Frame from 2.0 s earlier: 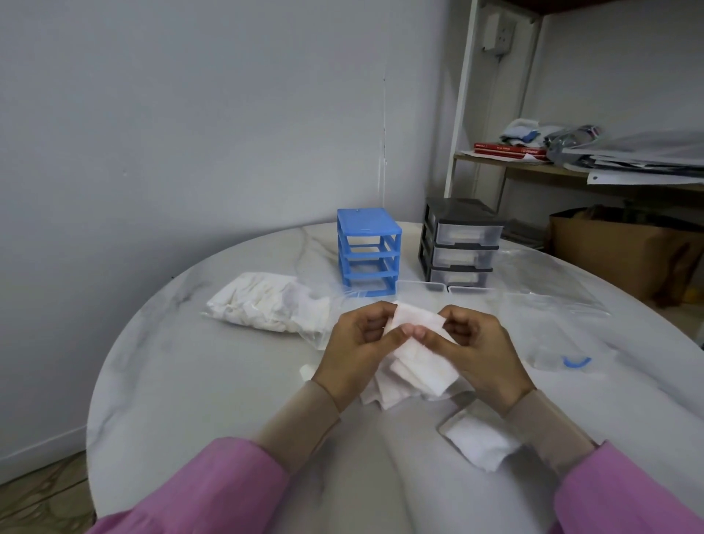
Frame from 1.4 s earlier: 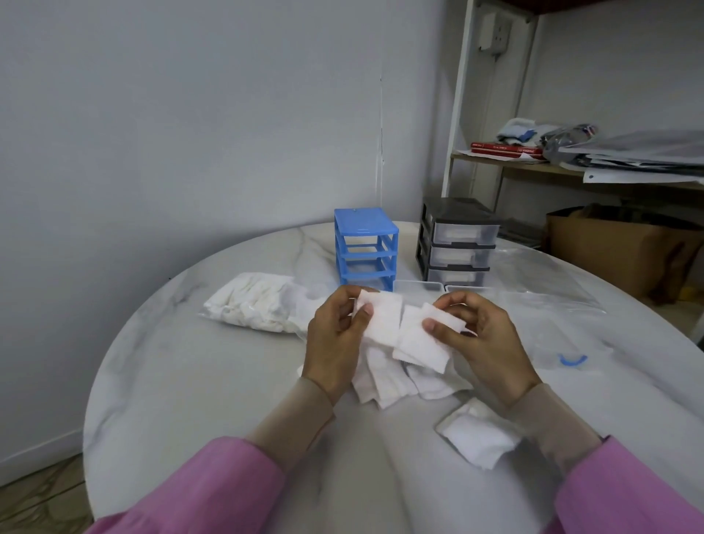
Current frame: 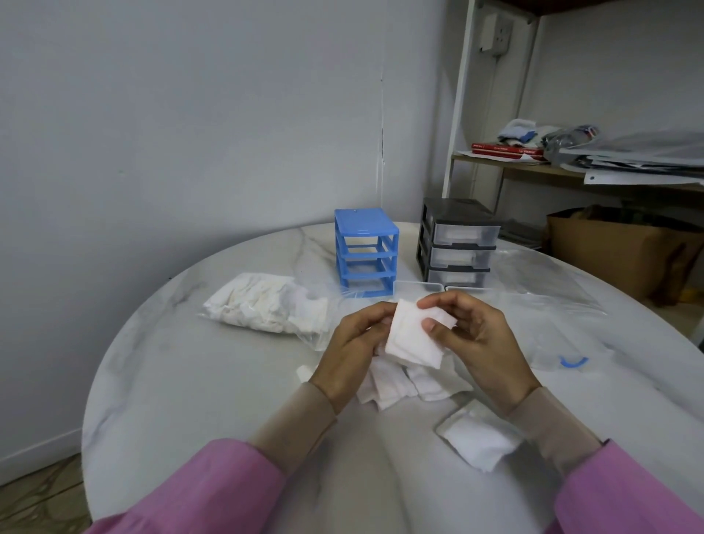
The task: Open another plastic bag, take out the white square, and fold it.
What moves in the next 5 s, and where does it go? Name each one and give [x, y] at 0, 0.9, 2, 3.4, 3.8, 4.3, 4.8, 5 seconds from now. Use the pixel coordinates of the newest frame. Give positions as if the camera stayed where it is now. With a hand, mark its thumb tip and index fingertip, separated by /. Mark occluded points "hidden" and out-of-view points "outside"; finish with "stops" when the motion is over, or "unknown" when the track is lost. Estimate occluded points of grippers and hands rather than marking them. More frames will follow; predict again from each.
stack of white cotton squares: [418, 334] [414, 334] [415, 337] [383, 319] [385, 321] [383, 324] [409, 325] [413, 326]
white cotton square: [438, 382] [438, 382] [438, 382] [444, 341] [434, 327] [413, 324] stops
left hand: [389, 317]/[411, 308] [394, 316]/[410, 307] [403, 319]/[409, 297] [384, 328]/[393, 304] [383, 322]/[400, 307] [393, 332]/[400, 306] [395, 332]/[394, 274] [401, 323]/[398, 281]
right hand: [419, 321]/[418, 309] [417, 328]/[430, 310] [416, 325]/[430, 315] [463, 320]/[442, 324] [439, 317]/[426, 305] [414, 327]/[414, 299] [411, 331]/[414, 297] [410, 328]/[432, 282]

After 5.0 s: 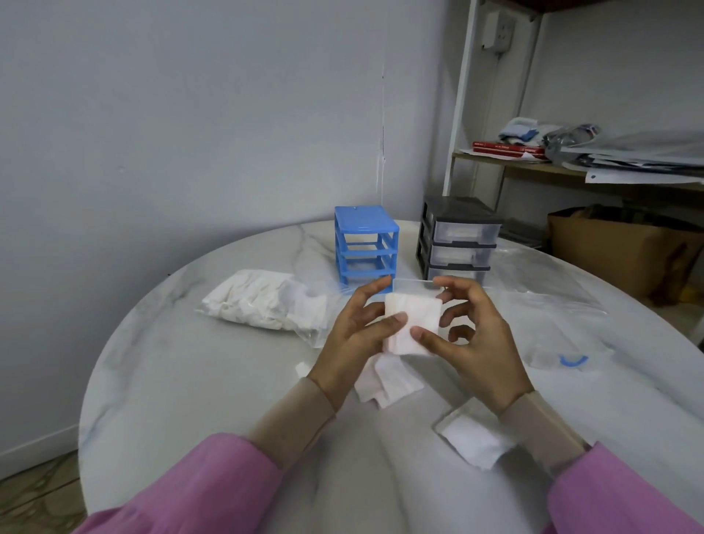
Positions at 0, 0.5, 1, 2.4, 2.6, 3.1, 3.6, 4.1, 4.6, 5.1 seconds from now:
stack of white cotton squares: [412, 324] [404, 314] [412, 322] [427, 317] [426, 316] [409, 325] [442, 309] [409, 319] stops
left hand: [401, 321]/[397, 278] [397, 323]/[393, 282] [399, 336]/[403, 301] [392, 305]/[404, 301] [390, 307]/[397, 311] [366, 295]/[372, 302] [374, 302]/[378, 284] [403, 320]/[402, 310] [402, 321]/[396, 315] [406, 321]/[389, 315]
right hand: [409, 325]/[432, 279] [404, 330]/[414, 309] [409, 336]/[413, 306] [422, 326]/[417, 289] [420, 322]/[426, 282] [408, 338]/[408, 314] [440, 309]/[467, 297] [412, 329]/[439, 329] [409, 331]/[430, 317] [407, 323]/[431, 314]

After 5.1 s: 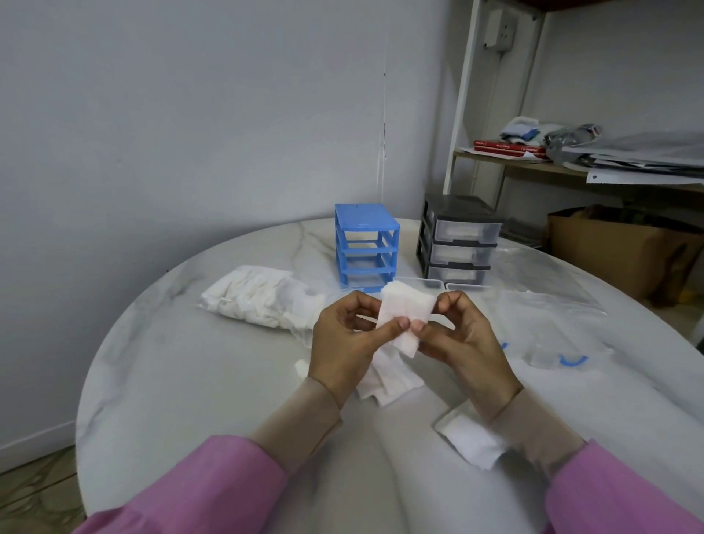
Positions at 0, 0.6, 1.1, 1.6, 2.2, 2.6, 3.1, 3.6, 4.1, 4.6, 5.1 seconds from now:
stack of white cotton squares: [405, 316] [412, 314] [425, 292] [417, 313] stops
white cotton square: [396, 374] [396, 374] [396, 374] [393, 374] [393, 352] [373, 321] [377, 326] [366, 319] [366, 325] [375, 322] [383, 320]
white cotton square: [474, 435] [474, 435] [474, 435] [474, 435] [474, 435] [477, 436] [440, 381] [390, 320] [395, 324] [397, 323] [434, 288]
left hand: [407, 319]/[390, 313] [403, 308]/[398, 297] [393, 339]/[392, 324] [400, 351]/[389, 344] [395, 326]/[393, 327] [366, 301]/[370, 292] [374, 309]/[364, 291] [370, 312]/[380, 298] [366, 296]/[386, 297] [385, 318]/[389, 295] [370, 313]/[376, 297]
right hand: [407, 322]/[432, 313] [419, 314]/[436, 294] [429, 278]/[420, 266] [416, 300]/[409, 288] [432, 296]/[422, 293] [461, 419]/[431, 403] [430, 369]/[440, 353] [390, 321]/[391, 306] [395, 324]/[395, 310] [398, 317]/[391, 309] [440, 285]/[435, 271]

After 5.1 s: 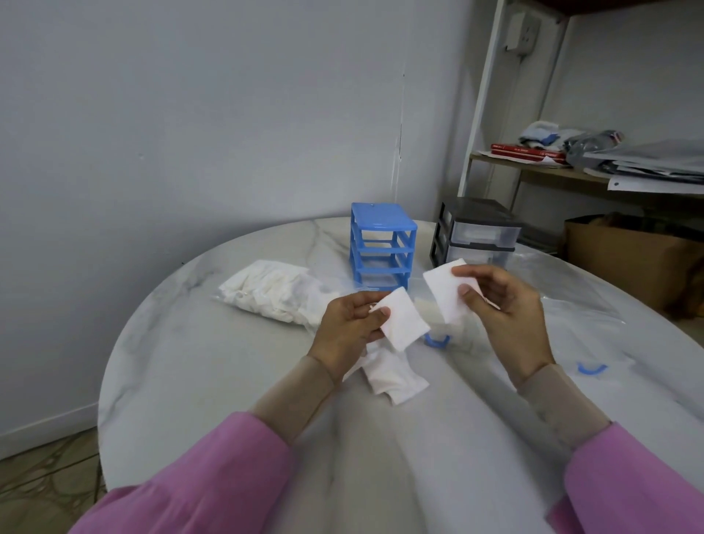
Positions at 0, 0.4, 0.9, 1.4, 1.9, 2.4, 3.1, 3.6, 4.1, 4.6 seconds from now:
white cotton square: [401, 319] [394, 339] hidden hidden hidden hidden hidden hidden hidden hidden
white cotton square: [454, 290] [412, 323] [411, 321] [386, 307] [355, 293] [354, 295] [384, 311] [382, 309] stops
white cotton square: hidden hidden hidden [347, 367] [347, 367] [347, 363] [409, 321] [413, 326] [403, 321] hidden
left hand: [387, 312]/[392, 297] [390, 311]/[407, 304] [387, 298]/[409, 298] [378, 292]/[381, 277] [343, 286]/[360, 291] [340, 285]/[360, 283] [395, 308]/[408, 298] [392, 304]/[411, 302] [396, 303]/[404, 293] [368, 296]/[379, 303]
right hand: [458, 287]/[455, 273] [410, 321]/[404, 305] [406, 324]/[403, 302] [414, 318]/[407, 305] [394, 364]/[377, 355] [358, 376]/[361, 365] [406, 316]/[418, 298] [406, 318]/[423, 294] [408, 314]/[426, 291] [390, 346]/[392, 335]

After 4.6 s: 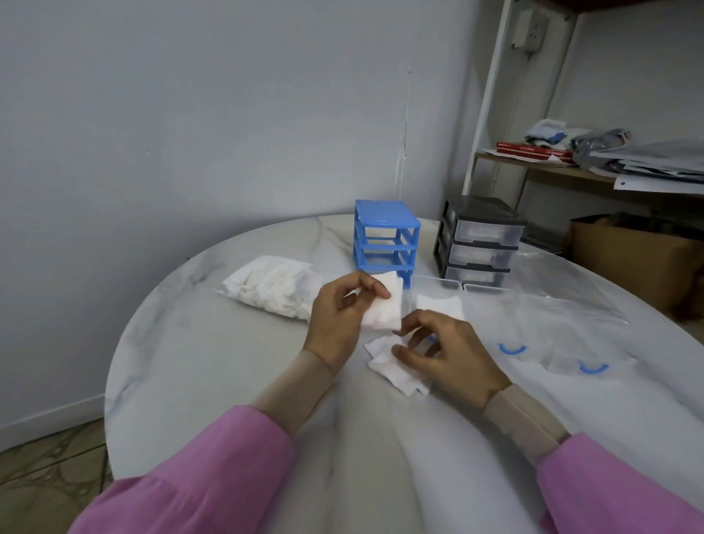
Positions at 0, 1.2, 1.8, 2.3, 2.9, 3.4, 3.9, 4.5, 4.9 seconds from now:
white cotton square: [382, 302] [371, 293] [376, 293] hidden hidden [405, 310] [431, 290] [445, 273] [436, 300]
white cotton square: [397, 368] [402, 367] [406, 360] [414, 320] [417, 322] [405, 310] hidden hidden hidden
pair of white cotton squares: hidden hidden hidden [412, 367] [412, 367] [412, 367] [412, 367] [415, 369] [414, 342]
left hand: [371, 293]/[381, 299] [367, 294]/[372, 273] [369, 297]/[381, 281] [392, 317]/[415, 286] [395, 296]/[413, 285] [396, 300]/[400, 277] [402, 316]/[407, 306] [416, 362]/[418, 350] [422, 331]/[417, 327]
right hand: [391, 342]/[394, 331] [396, 355]/[394, 339] [397, 349]/[393, 335] [415, 310]/[433, 293] [415, 311]/[438, 289] [405, 318]/[426, 290] [443, 290]/[449, 279] [456, 264]/[452, 252] [444, 283]/[436, 278]

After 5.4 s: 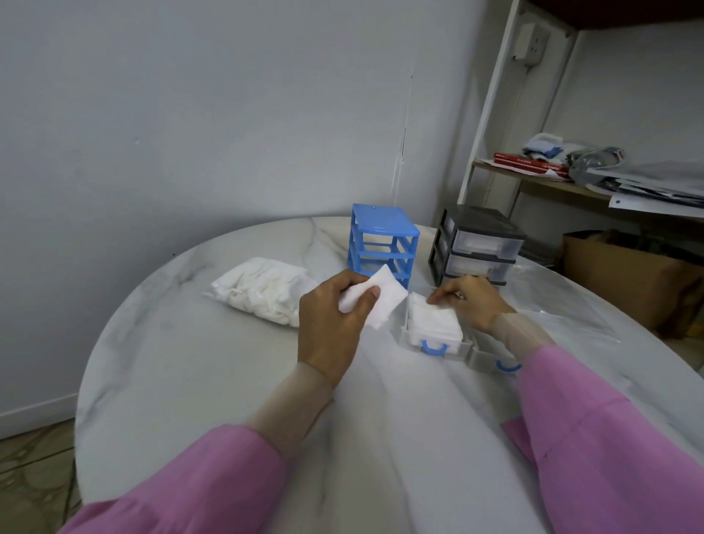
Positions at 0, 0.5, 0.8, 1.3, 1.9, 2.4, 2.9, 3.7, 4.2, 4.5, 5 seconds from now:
pair of white cotton squares: [375, 296] [383, 310] [398, 316] [402, 299] [391, 304] [394, 304] [409, 307] [436, 287] [436, 300] hidden hidden
left hand: [376, 284]/[374, 288] [392, 302]/[387, 292] [399, 313]/[392, 294] [384, 305]/[377, 288] [371, 293]/[393, 284] [383, 296]/[396, 283] [395, 302]/[394, 296] [418, 287]/[416, 277] [412, 286]/[413, 268] [428, 298]/[435, 276] [427, 309]/[424, 285]
right hand: [446, 295]/[428, 300] [396, 296]/[392, 284] [405, 299]/[407, 296] [425, 279]/[432, 273] [397, 305]/[395, 290] [397, 306]/[401, 281] [420, 300]/[424, 295] [443, 289]/[454, 269] [444, 295]/[447, 284] [444, 296]/[437, 271] [439, 312]/[435, 291]

